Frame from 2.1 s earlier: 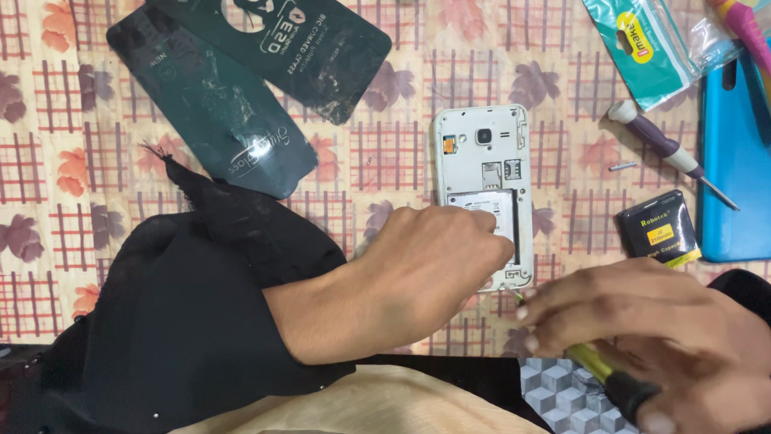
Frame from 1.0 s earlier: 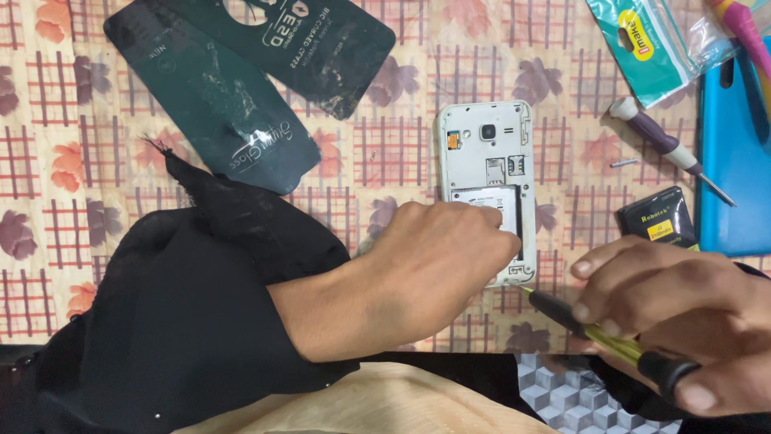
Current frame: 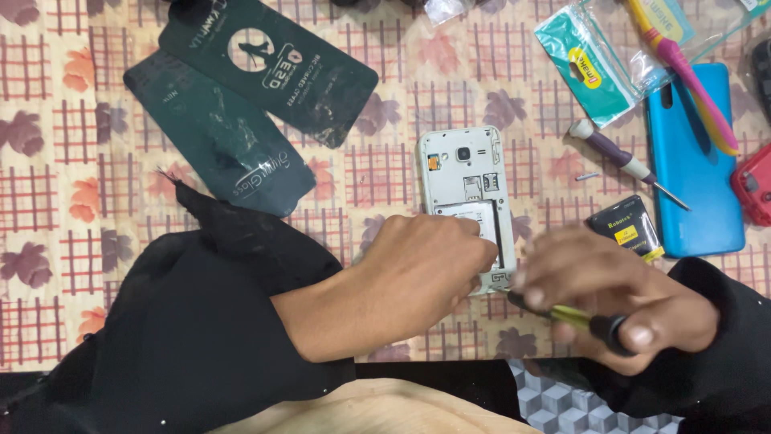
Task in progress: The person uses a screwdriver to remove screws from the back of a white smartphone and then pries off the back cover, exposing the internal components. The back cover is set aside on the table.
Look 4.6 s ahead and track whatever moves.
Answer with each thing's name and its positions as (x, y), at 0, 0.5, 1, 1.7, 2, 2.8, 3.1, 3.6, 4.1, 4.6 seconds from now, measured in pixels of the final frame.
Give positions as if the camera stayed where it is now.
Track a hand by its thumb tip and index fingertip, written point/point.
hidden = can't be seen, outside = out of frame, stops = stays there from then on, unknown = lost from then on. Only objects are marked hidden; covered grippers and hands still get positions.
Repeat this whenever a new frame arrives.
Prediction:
green and black screwdriver: (561, 313) (569, 319) (559, 321) (559, 325) (587, 321) (637, 214) (617, 217) (574, 226) (571, 225) (660, 295)
left hand: (455, 292)/(461, 272) (462, 284)/(464, 272) (464, 286)/(463, 272) (461, 288)/(458, 271) (464, 288)/(462, 271) (503, 307)/(517, 273) (512, 307)/(509, 288) (506, 327)/(515, 272) (508, 315)/(522, 281) (454, 286)/(468, 268)
right hand: (553, 332)/(628, 319) (569, 344)/(569, 330) (563, 342)/(564, 309) (611, 364)/(538, 337) (619, 336)/(582, 309) (603, 226)/(720, 200) (591, 228)/(697, 202) (558, 235)/(640, 207) (557, 236)/(628, 203) (578, 260)/(628, 219)

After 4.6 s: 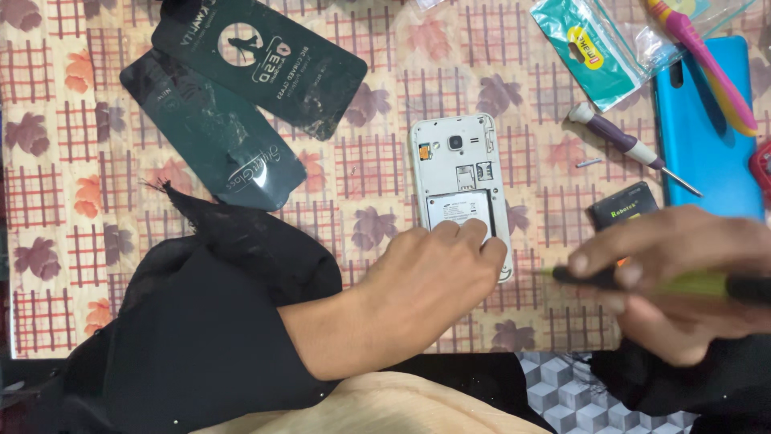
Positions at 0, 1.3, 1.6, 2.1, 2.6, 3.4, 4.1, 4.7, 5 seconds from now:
green and black screwdriver: (669, 283) (583, 322) (580, 317) (577, 319) (582, 312) (586, 315) (574, 307) (686, 226) (688, 206)
left hand: (456, 276)/(470, 258) (446, 283)/(468, 258) (448, 281)/(468, 256) (449, 283)/(473, 254) (451, 278)/(473, 252) (451, 279)/(475, 250) (455, 280)/(479, 251) (446, 287)/(480, 255) (494, 300)/(484, 296)
right hand: (583, 247)/(632, 201) (626, 373)/(609, 349) (620, 355)/(609, 342) (633, 374)/(608, 345) (649, 365)/(628, 348) (638, 376)/(617, 351) (648, 350)/(569, 304) (646, 248)/(682, 222) (657, 217)/(695, 189)

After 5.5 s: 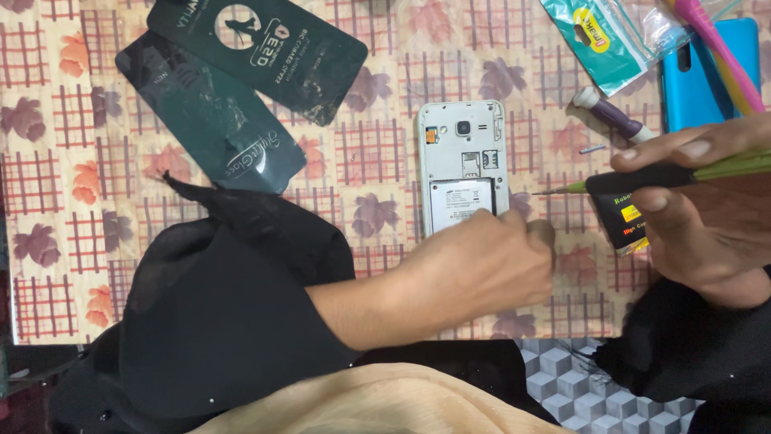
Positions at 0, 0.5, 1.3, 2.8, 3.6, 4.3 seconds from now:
green and black screwdriver: (687, 176) (676, 173) (665, 176) (580, 306) (586, 289) (694, 183)
left hand: (510, 265)/(497, 255) (486, 255)/(498, 237) (369, 160)/(369, 151) (467, 247)/(476, 233) (461, 250)/(473, 235) (488, 264)/(515, 210)
right hand: (640, 175)/(683, 140) (629, 173)/(680, 141) (609, 180)/(682, 146) (650, 344)/(575, 288) (557, 295)/(573, 275) (692, 160)/(709, 144)

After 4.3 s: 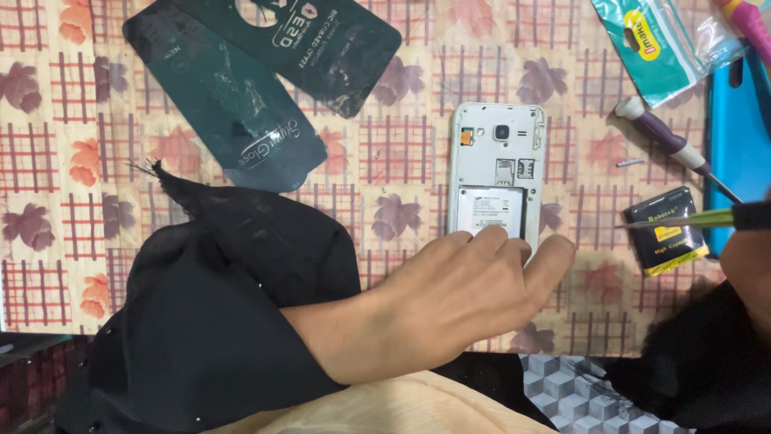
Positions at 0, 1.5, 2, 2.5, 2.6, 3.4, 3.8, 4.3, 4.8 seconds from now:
green and black screwdriver: (737, 217) (732, 127) (733, 124) (733, 132) (729, 137) (709, 147) (713, 151) (710, 152) (713, 158)
left hand: (511, 288)/(547, 234) (536, 310)/(530, 296) (530, 306)/(524, 298) (529, 327)/(523, 288) (536, 333)/(542, 274) (529, 323)/(522, 292) (488, 287)/(526, 261) (514, 315)/(522, 295) (523, 328)/(528, 296)
right hand: (737, 192)/(759, 177) (711, 156)/(740, 124) (739, 147)/(753, 113) (722, 160)/(757, 114) (710, 165)/(747, 122) (687, 172)/(713, 130) (689, 171)/(721, 131) (684, 174)/(717, 130) (675, 188)/(729, 143)

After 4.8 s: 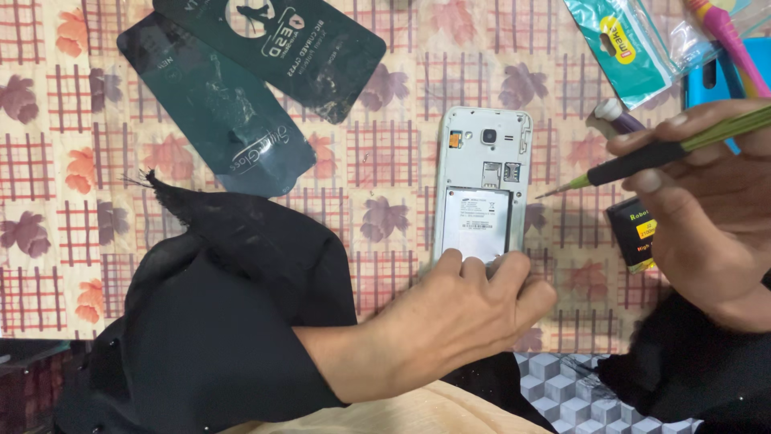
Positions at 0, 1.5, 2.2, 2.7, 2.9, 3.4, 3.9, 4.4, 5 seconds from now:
green and black screwdriver: (677, 148) (700, 112) (642, 113) (611, 121) (615, 118) (624, 110) (632, 109) (638, 146) (601, 169)
white smartphone with back housing: (483, 197) (487, 210) (489, 222) stops
left hand: (512, 318)/(516, 285) (489, 220)/(503, 121) (483, 219)/(501, 147) (480, 220)/(499, 149) stops
right hand: (646, 178)/(690, 134) (641, 131)/(755, 96) (603, 128)/(726, 75) (569, 149)/(687, 93) (586, 133)/(694, 81) (565, 134)/(704, 62) (569, 130)/(703, 77) (556, 170)/(734, 129) (553, 172)/(688, 152)

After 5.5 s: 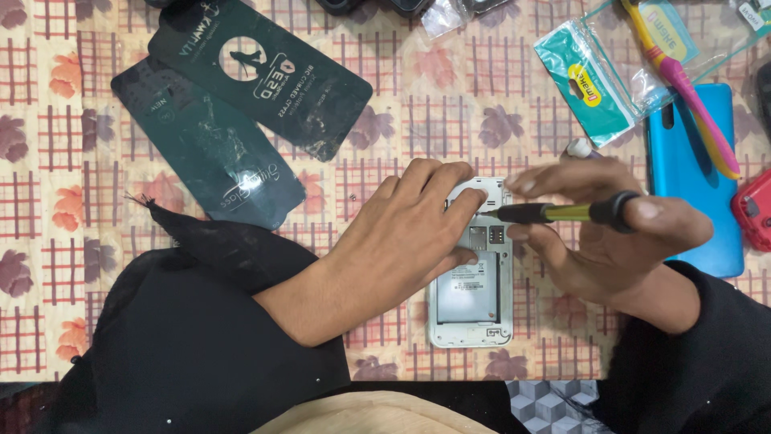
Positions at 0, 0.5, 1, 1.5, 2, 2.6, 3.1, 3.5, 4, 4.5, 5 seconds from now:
green and black screwdriver: (561, 212) (552, 211) (554, 207) (562, 210) (570, 198) (553, 212) (555, 214) (561, 210) (622, 225) (562, 177) (535, 205)
white smartphone with back housing: (471, 262) (473, 258) (473, 257) (475, 257) (474, 255) (473, 257) (474, 256) (473, 257) (476, 256) (481, 249) (481, 229)
left hand: (463, 261)/(476, 193) (466, 258)/(477, 190) (469, 256)/(478, 188) (468, 255)/(480, 165) (467, 255)/(475, 165) (469, 256)/(481, 163) (469, 257)/(481, 164) (463, 256)/(479, 167) (474, 260)/(473, 189) (478, 254)/(477, 186) (469, 238)/(463, 123)
right hand: (519, 223)/(615, 201) (519, 229)/(605, 189) (523, 223)/(599, 187) (518, 218)/(612, 193) (516, 214)/(623, 180) (506, 226)/(595, 196) (515, 234)/(604, 200) (506, 213)/(599, 193) (542, 223)/(681, 218) (509, 229)/(545, 133) (497, 231)/(513, 158)

